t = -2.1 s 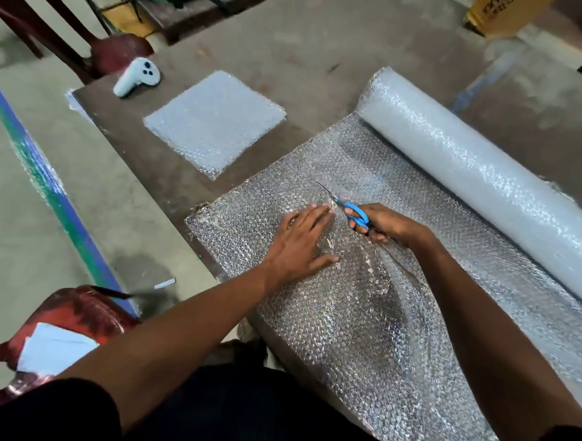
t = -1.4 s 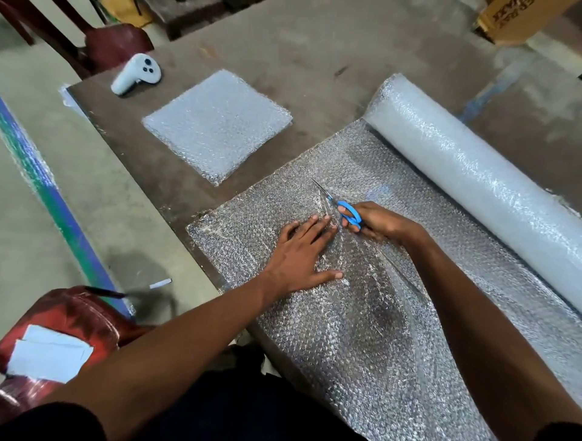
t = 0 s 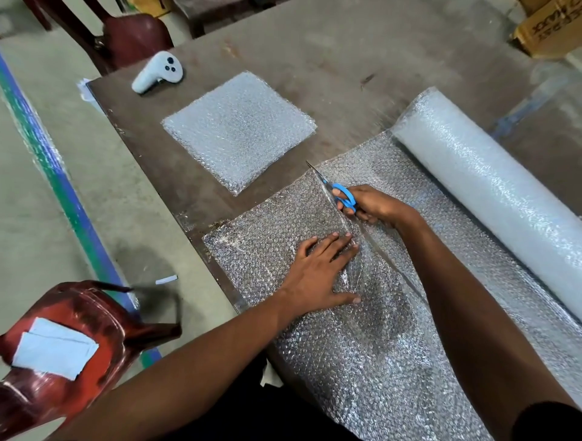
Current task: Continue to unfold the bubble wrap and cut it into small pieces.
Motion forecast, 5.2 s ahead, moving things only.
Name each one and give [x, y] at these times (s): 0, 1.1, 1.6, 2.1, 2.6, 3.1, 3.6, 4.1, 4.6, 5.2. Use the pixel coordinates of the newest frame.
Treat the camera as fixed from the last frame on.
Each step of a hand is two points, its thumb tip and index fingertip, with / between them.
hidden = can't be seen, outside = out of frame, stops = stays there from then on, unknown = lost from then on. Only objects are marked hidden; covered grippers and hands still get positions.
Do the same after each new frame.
blue-handled scissors: [335, 188] [347, 215] [376, 266] [405, 312] [450, 395] outside outside outside outside outside
long bubble wrap strip: [359, 350] [375, 359] [375, 359] [375, 359] [375, 359] [375, 359] [375, 359] [393, 375] [429, 440] outside
left hand: [360, 296]/[355, 242] [352, 280]/[345, 236] [348, 285]/[337, 234] [398, 348]/[388, 294] [419, 431]/[431, 370] outside outside outside outside outside
right hand: [338, 191]/[337, 206] [344, 222]/[342, 231] [373, 274]/[367, 275] [403, 325]/[393, 326] [446, 395]/[419, 392] outside outside outside outside outside

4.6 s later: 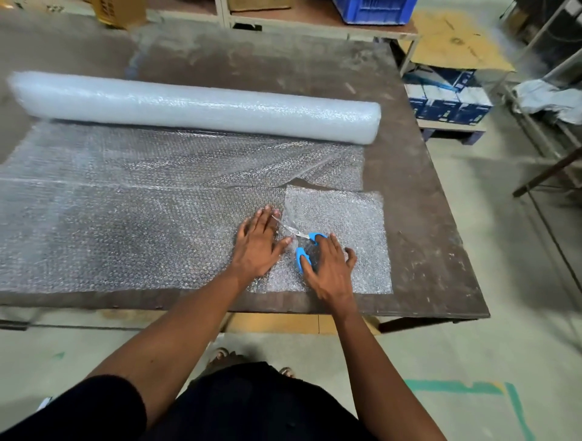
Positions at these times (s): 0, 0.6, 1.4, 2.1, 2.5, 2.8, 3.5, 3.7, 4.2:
blue-handled scissors: [303, 240] [275, 258] [266, 329] [257, 325] [255, 329] [258, 328] [259, 323] [258, 324] [259, 311]
long bubble wrap strip: [150, 238] [135, 239] [134, 243] stops
left hand: [289, 235]/[275, 211] [265, 280]/[265, 267] [257, 288]/[256, 284] [255, 287]/[255, 281] [255, 288]/[256, 283] [255, 290]/[257, 286] [255, 290]/[256, 285] [253, 287]/[253, 283] [251, 285]/[249, 282]
right hand: [304, 254]/[313, 238] [270, 252]/[265, 274] [264, 327]/[255, 354] [252, 325]/[244, 347] [251, 328]/[241, 348] [253, 324]/[247, 344] [252, 329]/[247, 343] [252, 324]/[246, 343] [252, 308]/[243, 329]

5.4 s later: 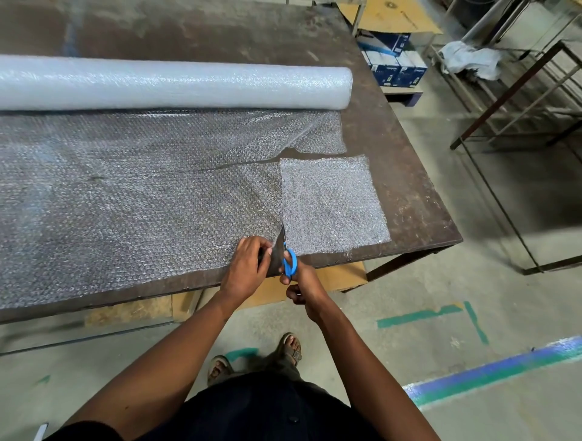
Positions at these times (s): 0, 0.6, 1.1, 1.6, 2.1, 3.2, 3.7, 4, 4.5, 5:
blue-handled scissors: [288, 254] [287, 244] [287, 240] [284, 235] [287, 242] [286, 220] [286, 217] [285, 212] [286, 213] [286, 207]
right hand: [286, 252]/[281, 272] [285, 241]/[281, 261] [285, 237]/[279, 257] [280, 235]/[276, 254] [288, 240]/[281, 261] [287, 220]/[279, 240] [284, 216]/[279, 238] [282, 211]/[280, 231] [283, 212]/[281, 234] [283, 207]/[281, 227]

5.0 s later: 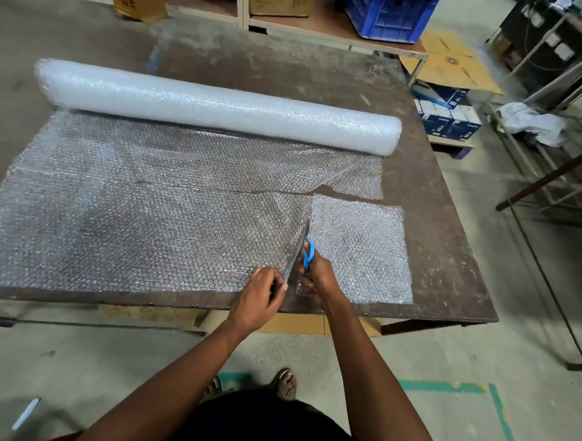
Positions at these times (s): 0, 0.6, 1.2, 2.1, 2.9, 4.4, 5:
blue-handled scissors: [309, 245] [309, 237] [310, 232] [313, 221] [313, 218] [340, 244] [352, 226]
stack of bubble wrap squares: [359, 249] [359, 249] [359, 249] [359, 249] [359, 249] [373, 259] [369, 264]
long bubble wrap strip: [173, 239] [172, 239] [171, 238] [172, 236] [162, 235] [167, 242] [144, 234]
left hand: [284, 283]/[279, 285] [284, 284]/[280, 284] [284, 284]/[280, 285] [284, 284]/[279, 285] [284, 284]/[280, 285] [326, 274]/[310, 264] [338, 256]/[339, 220]
right hand: [307, 245]/[300, 264] [306, 236]/[301, 256] [307, 230]/[302, 249] [310, 217]/[305, 239] [313, 223]/[307, 235] [336, 255]/[342, 260] [345, 236]/[346, 241]

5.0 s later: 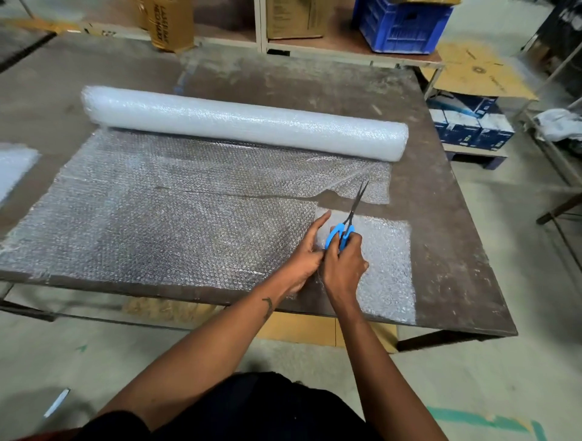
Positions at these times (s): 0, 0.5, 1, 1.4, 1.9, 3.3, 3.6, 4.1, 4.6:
blue-handled scissors: [347, 225] [256, 210] [225, 231] [222, 234] [211, 237] [166, 325] [166, 311] [167, 312] [167, 295]
stack of bubble wrap squares: [366, 264] [282, 232] [259, 243] [255, 243] [247, 242] [245, 246] stops
left hand: [333, 254]/[334, 219] [249, 240]/[251, 211] [209, 262]/[224, 228] [209, 258]/[216, 231] [188, 263]/[192, 247] [179, 282]/[180, 279] [177, 281]/[178, 279] [174, 280]/[175, 279] [173, 280]/[173, 278]
right hand: [340, 234]/[342, 241] [244, 226]/[254, 221] [218, 244]/[227, 243] [214, 246]/[230, 243] [200, 252]/[215, 250] [162, 324]/[150, 348] [162, 311]/[151, 335] [158, 312]/[156, 334] [165, 291]/[153, 310]

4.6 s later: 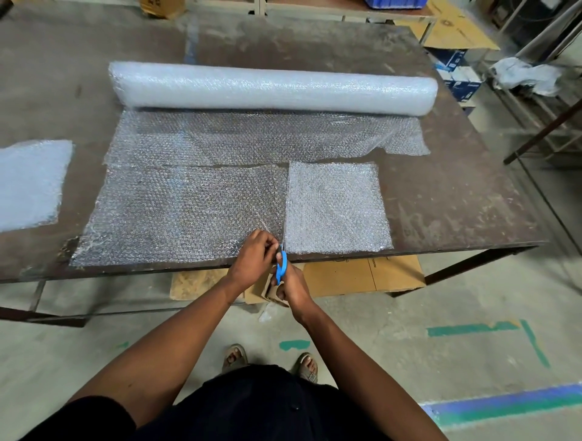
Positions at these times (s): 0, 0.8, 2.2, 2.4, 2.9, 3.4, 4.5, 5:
blue-handled scissors: [282, 257] [285, 247] [288, 233] [289, 222] [285, 224] [286, 213] [289, 208] [288, 207]
left hand: [274, 246]/[272, 245] [274, 245]/[273, 244] [266, 235]/[264, 236] [267, 238]/[266, 238] [268, 239]/[266, 240] stops
right hand: [280, 255]/[272, 274] [281, 244]/[276, 262] [288, 228]/[280, 250] [292, 221]/[281, 239] [284, 222]/[278, 240] [285, 211]/[278, 231] [285, 206]/[282, 224] [286, 210]/[283, 225]

